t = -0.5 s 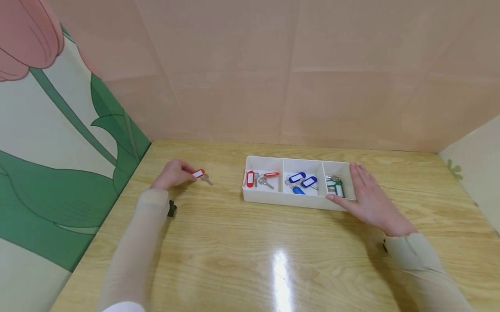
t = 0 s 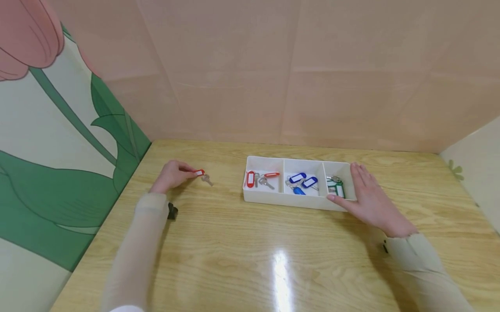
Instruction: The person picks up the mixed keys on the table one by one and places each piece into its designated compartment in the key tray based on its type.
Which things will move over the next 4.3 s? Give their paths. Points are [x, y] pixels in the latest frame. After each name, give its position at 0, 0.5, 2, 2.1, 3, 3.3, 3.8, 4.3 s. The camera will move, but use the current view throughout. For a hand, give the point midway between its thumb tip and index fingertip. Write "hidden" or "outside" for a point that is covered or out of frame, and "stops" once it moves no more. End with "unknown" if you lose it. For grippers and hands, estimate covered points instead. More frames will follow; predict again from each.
key with red tag: [202, 175] [203, 175] [206, 162] [208, 161] [222, 160] [226, 159] [232, 157] [241, 154]
left hand: [206, 174] [208, 171] [213, 155] [214, 154] [230, 153] [233, 150] [238, 148] [247, 145]

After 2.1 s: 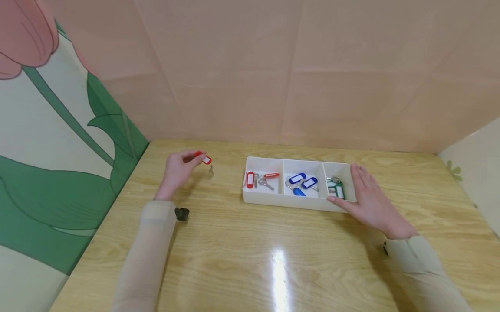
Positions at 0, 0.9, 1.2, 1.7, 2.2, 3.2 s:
key with red tag: [207, 162] [221, 161] [226, 160] [232, 158] [241, 156] hidden
left hand: [213, 155] [229, 153] [233, 151] [237, 149] [247, 146] unknown

